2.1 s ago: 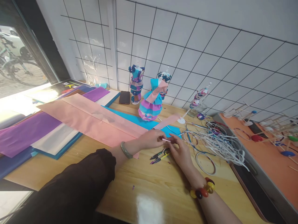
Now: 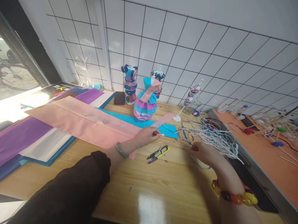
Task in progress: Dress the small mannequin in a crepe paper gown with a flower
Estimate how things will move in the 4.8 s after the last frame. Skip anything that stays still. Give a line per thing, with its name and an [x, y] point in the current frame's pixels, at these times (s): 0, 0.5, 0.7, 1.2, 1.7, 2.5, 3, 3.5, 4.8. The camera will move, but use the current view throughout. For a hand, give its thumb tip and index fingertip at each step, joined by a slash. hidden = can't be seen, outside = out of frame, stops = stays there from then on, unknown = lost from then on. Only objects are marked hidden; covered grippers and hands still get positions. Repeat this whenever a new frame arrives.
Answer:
small rolled pink paper piece: [161, 135] [161, 131] [160, 129] [163, 133] [161, 130] [161, 131] [160, 130] [155, 122] [163, 133]
thin roll of white tape with a loose tail: [202, 162] [202, 162] [202, 162] [197, 156] [196, 155] hidden hidden hidden hidden
left hand: [159, 136]/[159, 137] [160, 132]/[159, 134] [160, 130]/[158, 132] [165, 134]/[162, 134] [163, 131]/[160, 132] [162, 132]/[158, 133] [160, 131]/[158, 132] [155, 124]/[155, 125] [165, 133]/[162, 135]
right hand: [188, 149]/[191, 152] [170, 142]/[169, 146] [169, 141]/[167, 143] [169, 142]/[163, 139] [169, 142]/[167, 139] [173, 140]/[174, 136] [172, 141]/[174, 144] [172, 141]/[169, 140] [166, 142]/[165, 142]

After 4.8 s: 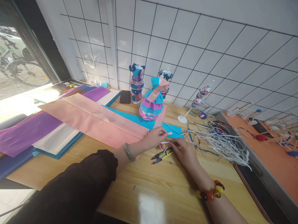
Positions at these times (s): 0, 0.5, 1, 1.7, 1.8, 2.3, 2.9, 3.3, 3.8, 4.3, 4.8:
small rolled pink paper piece: [169, 134] [170, 133] [173, 135] [175, 137] [175, 137] [175, 137] [176, 137] [175, 138] [175, 138] [171, 139] [170, 139]
left hand: [170, 134]/[167, 136] [172, 134]/[169, 134] [174, 136]/[172, 137] [173, 138]/[174, 139] [174, 138]/[174, 140] [174, 140]/[173, 140] [175, 141]/[174, 140] [176, 141]/[173, 140] [176, 141]/[173, 140] [174, 138]/[169, 139] [174, 137]/[169, 139]
right hand: [171, 143]/[170, 144] [172, 143]/[168, 143] [173, 141]/[171, 141] [174, 140]/[173, 140] [174, 140]/[173, 140] [174, 140]/[173, 141] [175, 140]/[173, 135] [175, 140]/[174, 140] [174, 140]/[172, 141] [171, 141]/[170, 141] [171, 142]/[169, 141]

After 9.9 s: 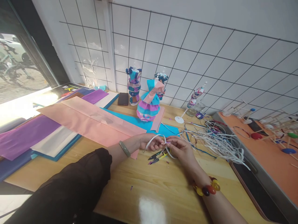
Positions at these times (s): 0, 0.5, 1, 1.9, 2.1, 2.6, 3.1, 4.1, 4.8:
left hand: [166, 145]/[163, 144] [168, 141]/[166, 144] [170, 139]/[168, 140] [169, 142]/[169, 137] [170, 142]/[168, 142] [169, 142]/[167, 144] [169, 142]/[166, 144] [167, 145]/[165, 146] [167, 146]/[165, 146]

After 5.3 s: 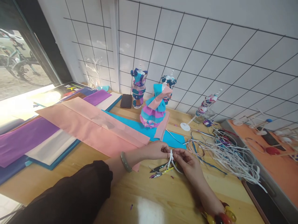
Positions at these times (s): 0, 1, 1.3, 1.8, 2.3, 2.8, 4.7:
small rolled pink paper piece: [171, 154] [174, 153] [176, 151] [174, 153] [174, 149] [168, 140] [167, 138]
thin roll of white tape with a loose tail: [177, 164] [180, 164] [182, 163] [178, 164] [179, 161] [177, 155] [174, 152]
yellow and black thread snips: [162, 170] [162, 170] [162, 170] [162, 170] [162, 170] [162, 170] [225, 165]
left hand: [173, 159]/[170, 157] [175, 160]/[173, 161] [172, 156]/[179, 155] [175, 154]/[174, 154] [175, 151]/[172, 152] [170, 142]/[167, 144] [169, 140]/[167, 141]
right hand: [174, 155]/[173, 152] [178, 152]/[179, 149] [180, 152]/[180, 149] [176, 153]/[177, 150] [179, 151]/[179, 146] [183, 152]/[183, 150] [209, 162]/[197, 157]

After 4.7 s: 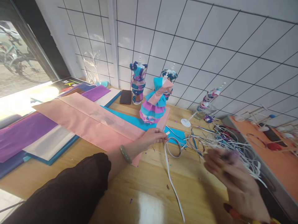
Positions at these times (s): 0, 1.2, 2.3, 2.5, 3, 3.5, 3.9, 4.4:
small rolled pink paper piece: [167, 133] [171, 137] [173, 140] [175, 147] [176, 151] [177, 158] stops
thin roll of white tape with a loose tail: [174, 147] [178, 149] [178, 151] [178, 157] [180, 162] [181, 169] stops
yellow and black thread snips: [227, 161] [187, 149] [186, 151] [185, 156] [186, 158] [187, 160] [188, 162] [188, 163]
left hand: [170, 135]/[167, 136] [172, 139]/[170, 139] [174, 142]/[172, 143] [176, 149]/[173, 149] [177, 154]/[175, 154] [177, 161]/[175, 160] stops
right hand: [210, 157]/[198, 152] [178, 150]/[180, 155] [179, 151]/[182, 157] [187, 152]/[185, 162] [185, 156]/[188, 167] [182, 160]/[187, 170] [180, 162]/[187, 170] [180, 162]/[187, 170]

